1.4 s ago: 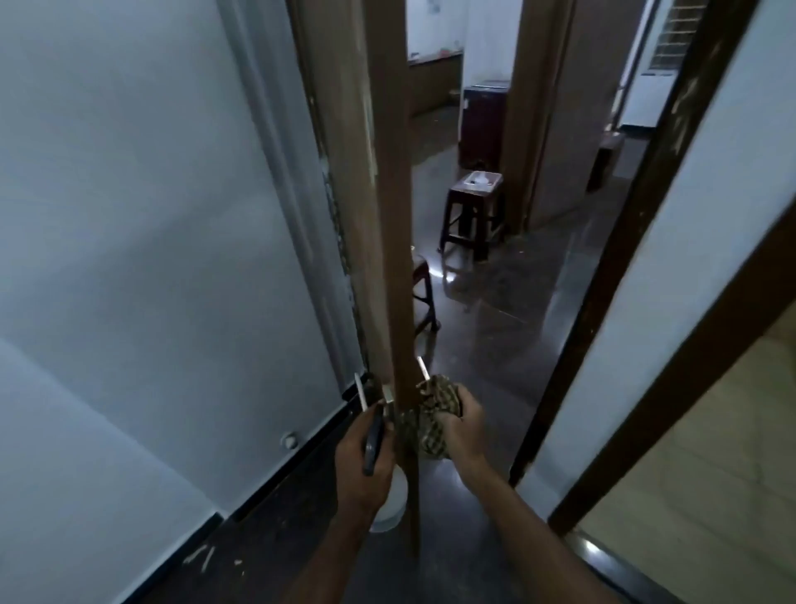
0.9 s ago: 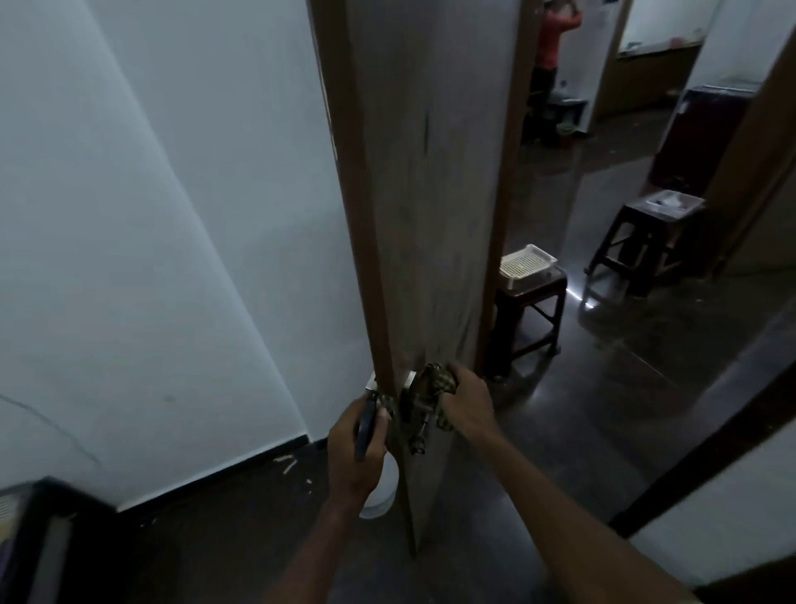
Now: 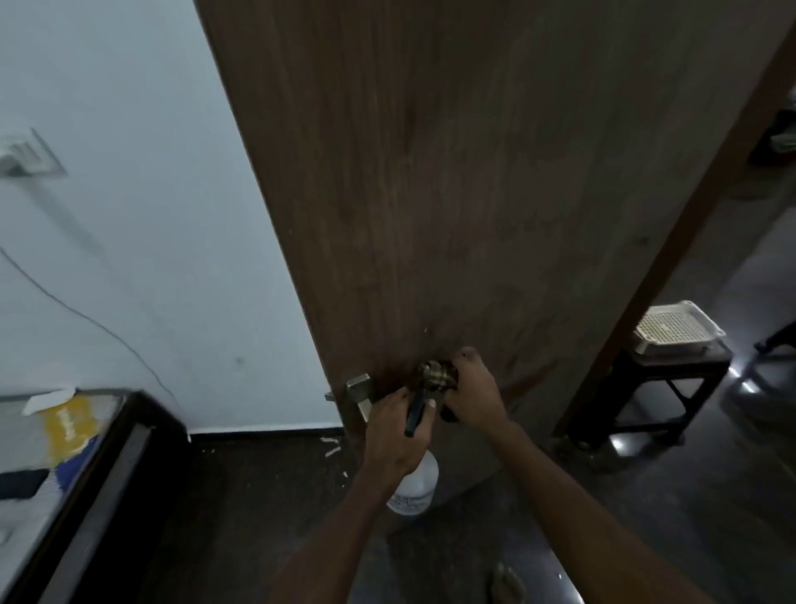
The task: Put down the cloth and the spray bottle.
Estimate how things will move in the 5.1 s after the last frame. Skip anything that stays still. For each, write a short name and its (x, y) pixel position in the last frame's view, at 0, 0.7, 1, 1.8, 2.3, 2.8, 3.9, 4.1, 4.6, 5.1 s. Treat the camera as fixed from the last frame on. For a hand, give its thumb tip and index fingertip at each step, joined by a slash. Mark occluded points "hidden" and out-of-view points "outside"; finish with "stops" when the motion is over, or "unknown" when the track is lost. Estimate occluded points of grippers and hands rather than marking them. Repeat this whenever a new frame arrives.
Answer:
white spray bottle with black nozzle: (414, 471) (424, 420) (444, 421) (584, 507) (736, 576) outside outside outside outside outside
checked cloth: (438, 377) (425, 350) (431, 365) (557, 453) (695, 521) outside outside outside outside outside
brown wooden door: (473, 224) (449, 205) (448, 225) (475, 275) (567, 335) (655, 381) outside outside (791, 415) outside
left hand: (432, 399)/(427, 407) (417, 356)/(409, 368) (428, 366)/(419, 373) (540, 463)/(529, 482) (695, 546)/(663, 564) outside outside outside outside outside
right hand: (452, 392)/(445, 371) (445, 354)/(424, 338) (453, 370)/(436, 358) (566, 440)/(542, 436) (694, 500)/(673, 503) outside outside outside outside outside

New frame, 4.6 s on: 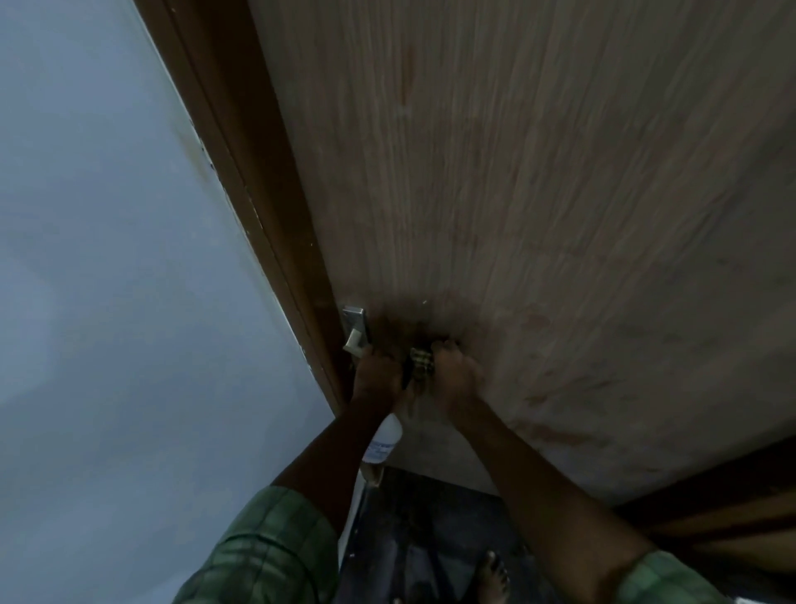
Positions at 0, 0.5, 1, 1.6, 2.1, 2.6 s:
white spray bottle with black nozzle: (384, 432) (397, 401) (446, 404) (739, 568) outside outside
checked cloth: (422, 364) (442, 353) (499, 402) outside outside outside
brown wooden door: (522, 243) (529, 235) (554, 231) stops
left hand: (409, 369)/(399, 367) (408, 338)/(402, 341) (479, 356)/(467, 365) outside outside outside
right hand: (426, 370)/(434, 354) (459, 359)/(455, 338) (490, 401)/(505, 400) outside outside outside

